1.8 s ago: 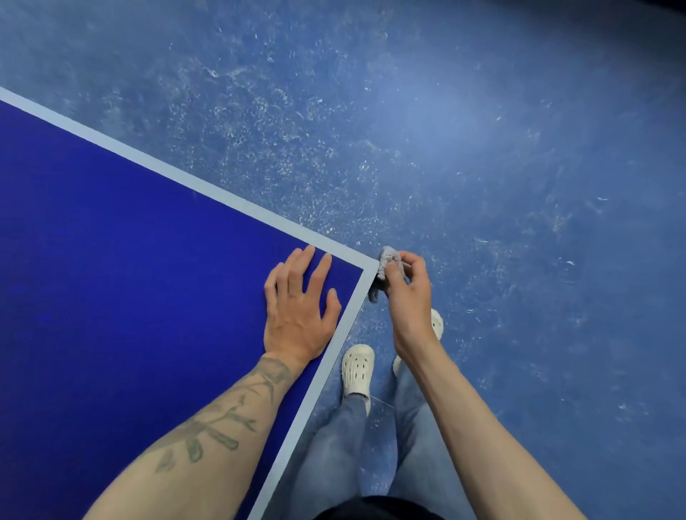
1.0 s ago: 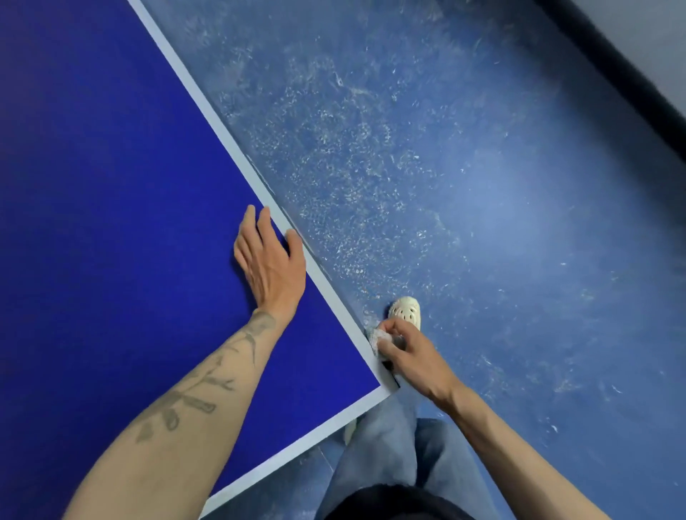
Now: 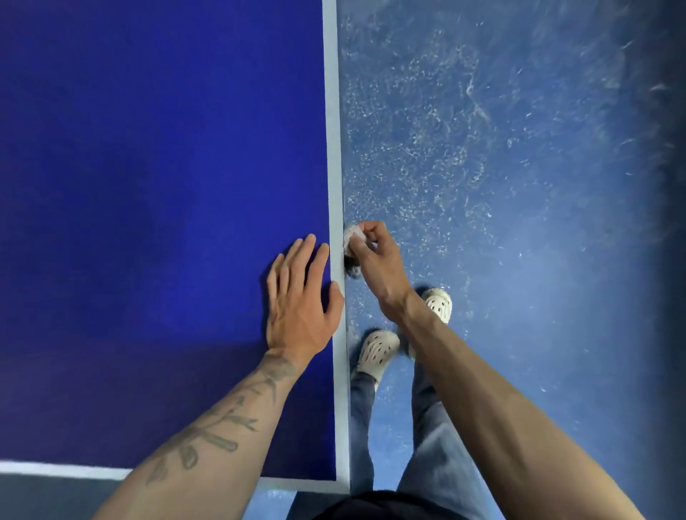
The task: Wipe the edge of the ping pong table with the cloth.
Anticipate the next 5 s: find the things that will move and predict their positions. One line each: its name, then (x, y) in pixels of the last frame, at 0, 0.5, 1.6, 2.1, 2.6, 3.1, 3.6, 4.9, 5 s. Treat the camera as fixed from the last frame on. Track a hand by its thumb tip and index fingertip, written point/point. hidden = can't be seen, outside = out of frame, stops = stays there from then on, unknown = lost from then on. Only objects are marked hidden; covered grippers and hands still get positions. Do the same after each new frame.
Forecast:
small gray cloth: (353, 246) (351, 194) (347, 42) outside outside outside outside outside outside
left hand: (326, 280)/(316, 243) (326, 277)/(317, 247) (304, 7)/(302, 16) (300, 14)/(300, 24) outside outside outside outside outside
right hand: (354, 239)/(352, 238) (355, 189)/(354, 185) (351, 40)/(349, 28) outside outside outside outside outside outside

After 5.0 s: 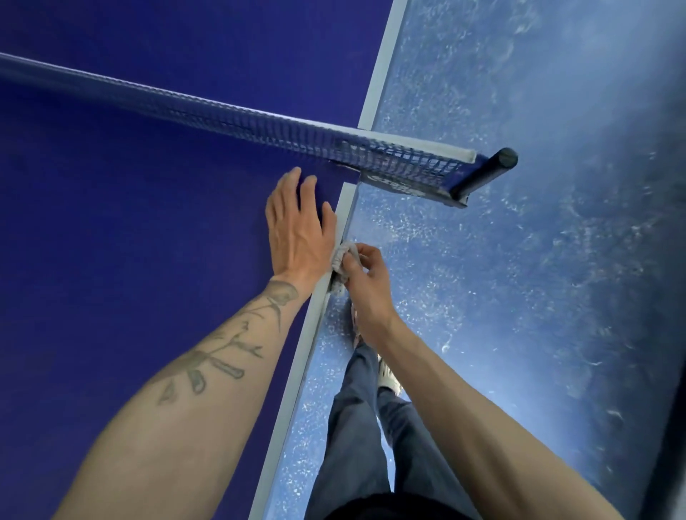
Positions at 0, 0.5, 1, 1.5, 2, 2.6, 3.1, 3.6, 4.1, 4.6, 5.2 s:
small gray cloth: (342, 262) (356, 226) (356, 221) outside (391, 130) (393, 79) (412, 13) outside outside outside outside
left hand: (318, 206)/(308, 184) (318, 206)/(307, 182) (317, 209)/(307, 185) (325, 53)/(334, 37) (364, 43)/(360, 25) outside outside outside outside outside outside
right hand: (347, 256)/(348, 250) (358, 218)/(356, 216) (365, 206)/(359, 204) outside (392, 121)/(397, 116) (398, 72)/(397, 74) (415, 7)/(417, 11) outside outside outside outside

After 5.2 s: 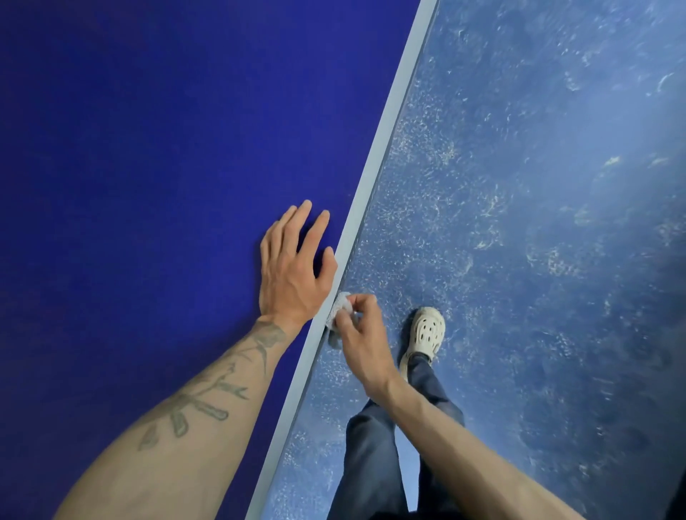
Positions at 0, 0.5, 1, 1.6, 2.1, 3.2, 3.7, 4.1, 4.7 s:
small gray cloth: (339, 315) (351, 286) (375, 216) (400, 138) (419, 86) outside outside outside outside
left hand: (321, 245)/(319, 210) (323, 243)/(320, 209) (343, 151)/(338, 122) (402, 1)/outside (400, 9)/outside outside outside outside outside
right hand: (344, 310)/(346, 310) (357, 278)/(357, 277) (379, 202)/(380, 209) (403, 132)/(403, 129) (422, 85)/(423, 78) outside outside outside outside

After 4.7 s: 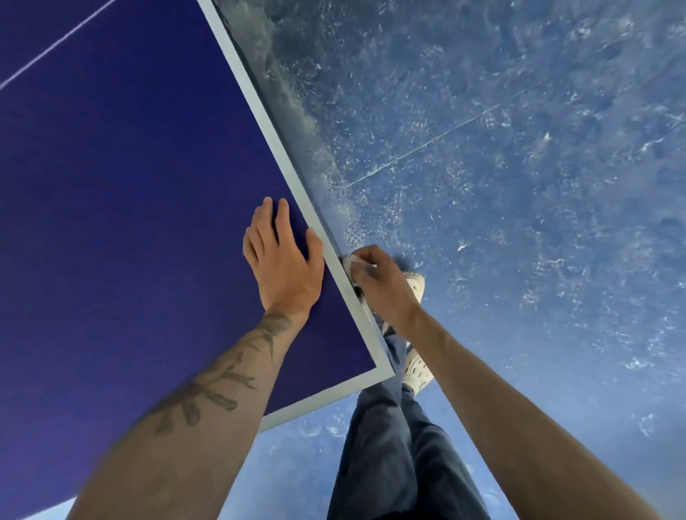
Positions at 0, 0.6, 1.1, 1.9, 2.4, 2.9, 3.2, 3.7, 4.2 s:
small gray cloth: (354, 270) (341, 240) (319, 195) (259, 73) (242, 41) outside (224, 5) outside outside
left hand: (304, 231)/(278, 205) (303, 231)/(277, 206) (259, 159)/(234, 141) (223, 81)/(198, 64) (226, 83)/(198, 66) (189, 23)/(175, 19) outside outside outside
right hand: (354, 266)/(352, 265) (341, 236)/(336, 232) (316, 190)/(311, 184) (258, 74)/(251, 65) (243, 38)/(236, 32) outside (225, 2)/outside outside outside

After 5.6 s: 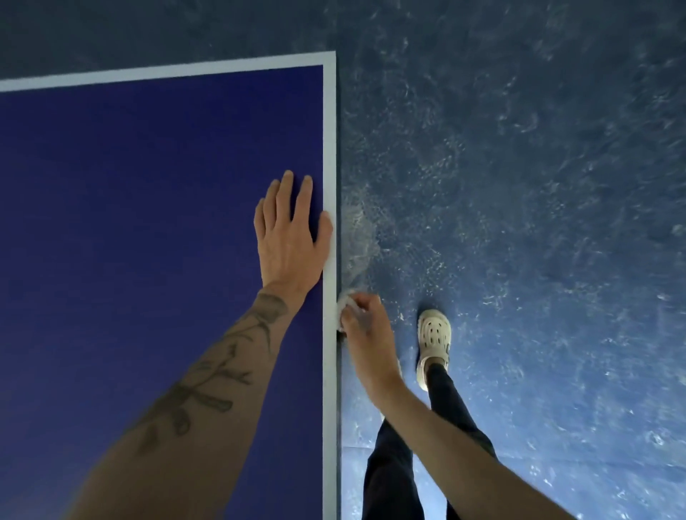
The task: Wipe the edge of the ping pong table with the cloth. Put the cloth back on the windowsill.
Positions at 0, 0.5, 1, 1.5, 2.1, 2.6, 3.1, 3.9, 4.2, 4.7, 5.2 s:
small gray cloth: (348, 311) (348, 239) (346, 169) (346, 92) (344, 64) outside (156, 261) outside outside outside hidden
left hand: (321, 212)/(301, 179) (314, 208)/(297, 174) (313, 212)/(298, 175) (307, 133)/(294, 108) (312, 97)/(294, 68) outside/(300, 6) (130, 274)/(160, 278) outside outside unknown
right hand: (347, 313)/(343, 306) (346, 241)/(343, 228) (345, 167)/(342, 160) (346, 89)/(345, 82) (341, 50)/(343, 49) outside (163, 234)/(147, 232) outside outside unknown

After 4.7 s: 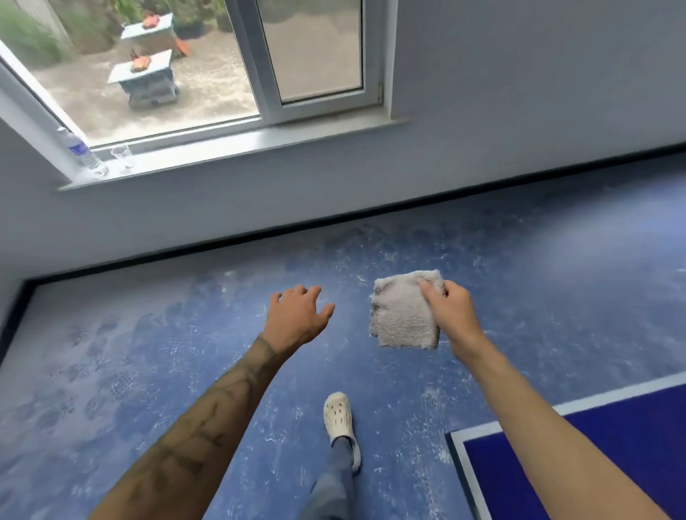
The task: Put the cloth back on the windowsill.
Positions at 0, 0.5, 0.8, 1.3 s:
small gray cloth: (406, 310) (386, 160) (384, 109) (370, 86)
left hand: (330, 302)/(317, 288) (324, 161)/(314, 161) (337, 113)/(325, 117) (337, 87)/(329, 92)
right hand: (422, 283)/(423, 297) (398, 139)/(398, 151) (393, 89)/(392, 99) (374, 70)/(375, 79)

